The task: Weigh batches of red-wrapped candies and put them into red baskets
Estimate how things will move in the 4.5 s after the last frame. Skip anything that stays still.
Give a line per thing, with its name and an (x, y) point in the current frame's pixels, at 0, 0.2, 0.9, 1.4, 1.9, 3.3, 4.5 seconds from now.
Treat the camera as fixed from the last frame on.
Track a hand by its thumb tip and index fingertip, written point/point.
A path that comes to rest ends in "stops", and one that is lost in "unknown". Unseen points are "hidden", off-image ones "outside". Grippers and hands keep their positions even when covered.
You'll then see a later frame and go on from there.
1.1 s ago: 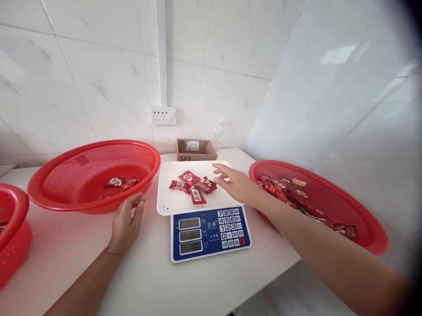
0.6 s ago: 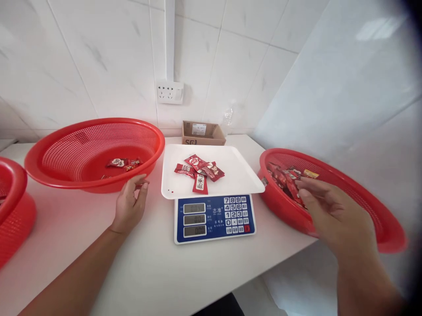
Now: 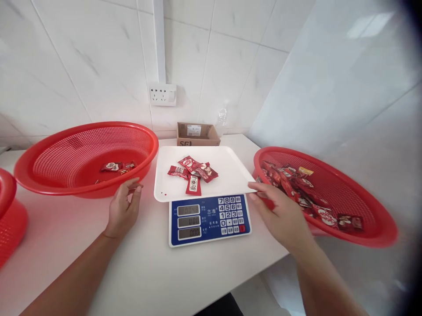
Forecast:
dark red candy with nut picture: (207, 173) (207, 173) (207, 173) (207, 173) (207, 173) (217, 173) (201, 174)
left hand: (140, 189)/(137, 180) (139, 188)/(137, 180) (139, 189)/(137, 181) (140, 190)/(138, 182) (140, 190)/(139, 182) (225, 178)/(217, 162) (208, 179)/(198, 154)
right hand: (253, 193)/(248, 184) (218, 183)/(213, 170) (257, 202)/(252, 194) (262, 210)/(258, 205) (254, 213)/(251, 209) (253, 215)/(248, 209) (252, 215)/(246, 212)

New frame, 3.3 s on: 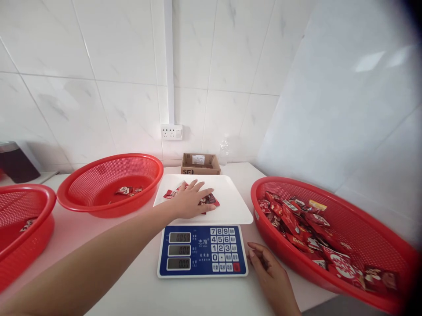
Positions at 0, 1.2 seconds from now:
dark red candy with nut picture: (208, 201) (194, 201)
left hand: (214, 207)/(212, 191) (198, 206)/(195, 183)

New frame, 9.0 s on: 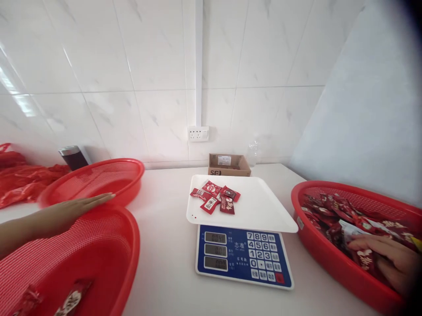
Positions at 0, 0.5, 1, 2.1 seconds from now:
red candy with dark picture: (230, 193) (230, 193) (230, 193) (242, 190)

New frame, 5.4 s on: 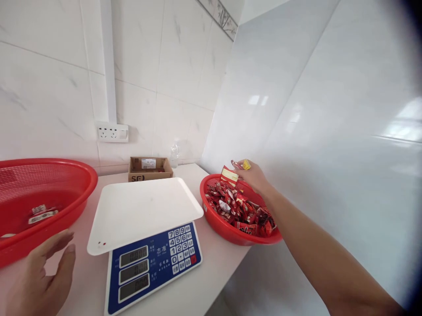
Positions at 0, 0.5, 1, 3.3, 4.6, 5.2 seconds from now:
red and cream striped packet: (229, 176) (153, 198) stops
yellow wrapped candy: (246, 164) (179, 176) (173, 193) (150, 214) stops
dark red candy with white lettering: (237, 164) (172, 177) (170, 217) stops
right hand: (233, 171)/(235, 168) (167, 184)/(170, 179) (163, 203)/(166, 199) (246, 197)/(239, 192) (225, 221)/(224, 219) (229, 219)/(227, 216)

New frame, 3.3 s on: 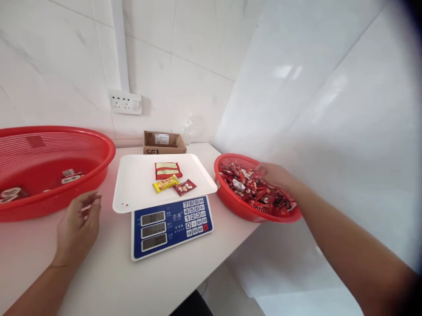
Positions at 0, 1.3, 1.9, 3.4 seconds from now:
right hand: (263, 176)/(255, 172) (239, 197)/(236, 195) (242, 196)/(240, 193) (207, 190)/(203, 180)

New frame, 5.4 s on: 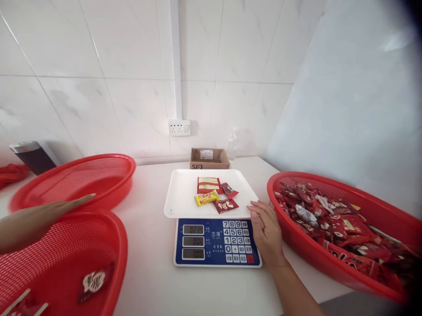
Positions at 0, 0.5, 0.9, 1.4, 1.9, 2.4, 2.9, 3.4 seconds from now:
red plastic basket: (63, 268) (65, 236) (67, 207) stops
red and cream striped packet: (209, 184) (209, 184) (209, 184) (209, 184) (209, 184) (203, 176) (145, 181) (145, 181)
yellow wrapped candy: (206, 197) (206, 197) (206, 197) (211, 197) (172, 185) (136, 174) stops

